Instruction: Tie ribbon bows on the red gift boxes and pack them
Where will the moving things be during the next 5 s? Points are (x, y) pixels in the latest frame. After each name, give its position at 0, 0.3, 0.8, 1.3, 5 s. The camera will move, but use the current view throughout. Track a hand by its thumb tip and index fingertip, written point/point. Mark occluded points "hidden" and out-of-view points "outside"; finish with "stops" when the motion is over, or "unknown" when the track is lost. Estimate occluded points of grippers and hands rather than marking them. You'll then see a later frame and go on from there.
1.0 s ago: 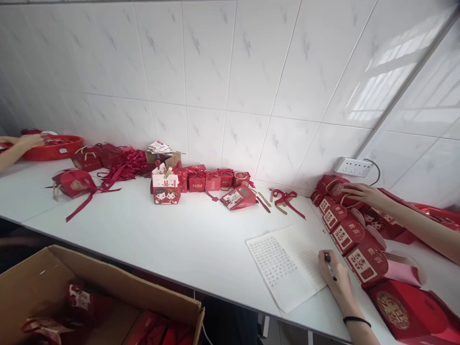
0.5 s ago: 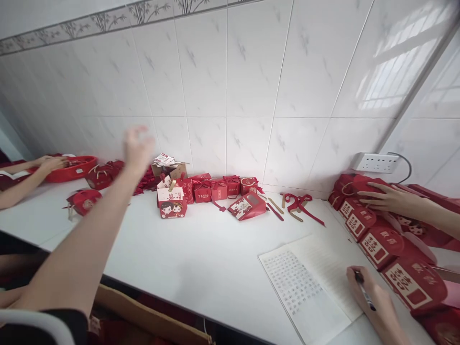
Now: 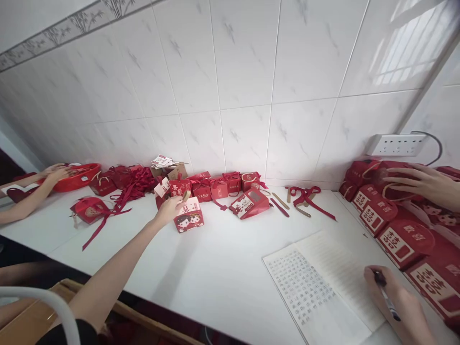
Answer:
red and pink gift box with cartoon couple: (188, 215) (248, 279) (270, 302) (267, 299) (272, 297)
black and clear pen: (379, 295) (375, 293) outside stops
left hand: (185, 203)/(185, 207) (244, 254)/(242, 261) (278, 262)/(274, 260) (264, 255)/(262, 249) (264, 269)/(258, 257)

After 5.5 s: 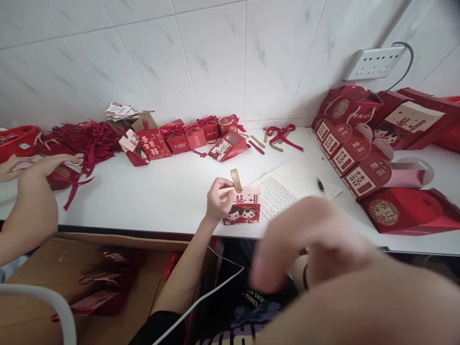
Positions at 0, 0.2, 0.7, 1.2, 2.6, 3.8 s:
red and pink gift box with cartoon couple: (242, 207) (243, 207) (239, 207) (239, 207) (254, 231) (254, 220)
left hand: (235, 190)/(231, 186) (235, 190)/(231, 185) (229, 211)/(225, 189) (231, 217)/(227, 199) (232, 258)/(227, 225) (233, 251)/(226, 223)

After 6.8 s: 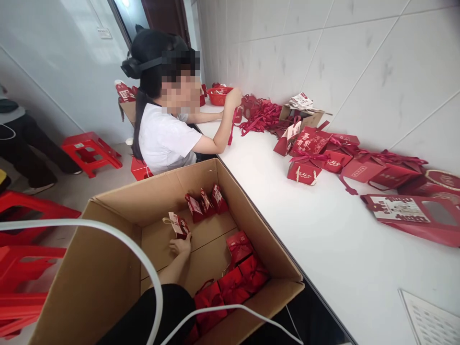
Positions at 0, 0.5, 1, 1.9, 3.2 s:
open lined notebook: (435, 324) (435, 324) (435, 324) outside outside

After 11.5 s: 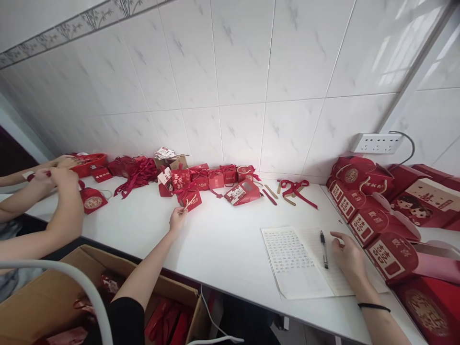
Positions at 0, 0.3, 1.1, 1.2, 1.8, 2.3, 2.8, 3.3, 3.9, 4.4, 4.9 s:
red gift box with ribbon bow and gold cord: (190, 199) (188, 203) (217, 258) (216, 260) (215, 257) (217, 260) (220, 254) (223, 253) (223, 259) stops
left hand: (186, 208)/(185, 210) (197, 224)/(194, 229) (218, 262)/(223, 257) (220, 251)/(221, 248) (222, 247)/(219, 251) (223, 247)/(220, 253) (224, 253)/(224, 255) (229, 252)/(227, 256) stops
right hand: (334, 240)/(329, 235) (345, 242)/(340, 238) (230, 228)/(235, 241) (227, 231)/(234, 242) (236, 254)/(242, 269) (246, 261)/(252, 275) (209, 281)/(206, 280) (217, 276)/(210, 279) (215, 287)/(209, 295) (249, 248)/(258, 266) (249, 259)/(258, 274)

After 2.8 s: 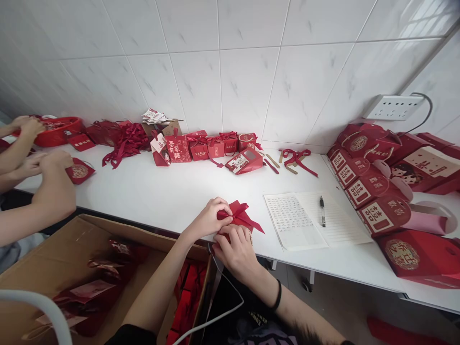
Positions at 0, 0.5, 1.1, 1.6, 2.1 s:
right hand: (219, 242)/(216, 241) (227, 237)/(221, 240) (226, 246)/(222, 252) (257, 212)/(264, 227) (257, 222)/(264, 233)

